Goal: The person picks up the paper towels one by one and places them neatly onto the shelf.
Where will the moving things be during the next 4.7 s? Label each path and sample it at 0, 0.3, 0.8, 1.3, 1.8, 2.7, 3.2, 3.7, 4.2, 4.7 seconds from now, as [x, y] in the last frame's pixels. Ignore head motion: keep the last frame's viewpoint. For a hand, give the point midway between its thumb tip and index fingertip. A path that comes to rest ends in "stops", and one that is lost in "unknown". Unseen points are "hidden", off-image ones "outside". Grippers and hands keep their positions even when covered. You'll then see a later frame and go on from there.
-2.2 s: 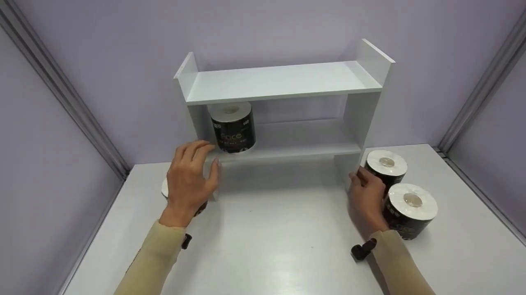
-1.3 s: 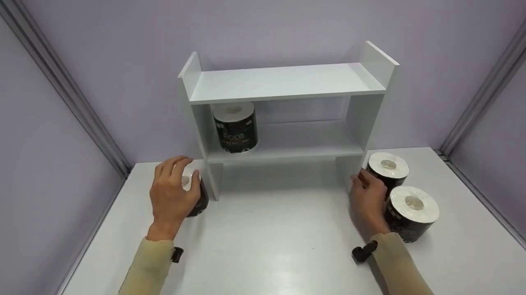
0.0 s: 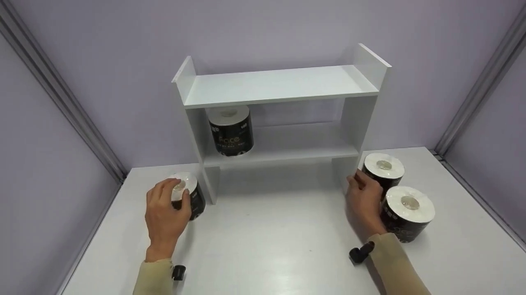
left hand: [185, 185] [186, 185] [189, 189] [189, 190] [189, 191] [193, 191] [192, 193] [191, 194] [190, 193] [185, 189]

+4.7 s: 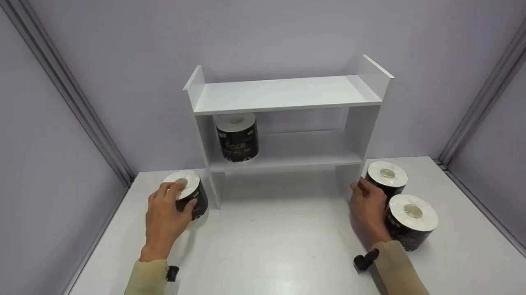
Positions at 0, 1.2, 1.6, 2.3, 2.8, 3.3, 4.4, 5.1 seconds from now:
paper roll in black wrapper: [186, 196] [183, 199] [184, 198] [186, 193] [185, 188] [185, 183] [185, 172] [185, 165]
left hand: [191, 193] [189, 196] [190, 195] [192, 190] [191, 185] [191, 180] [191, 167] [190, 159]

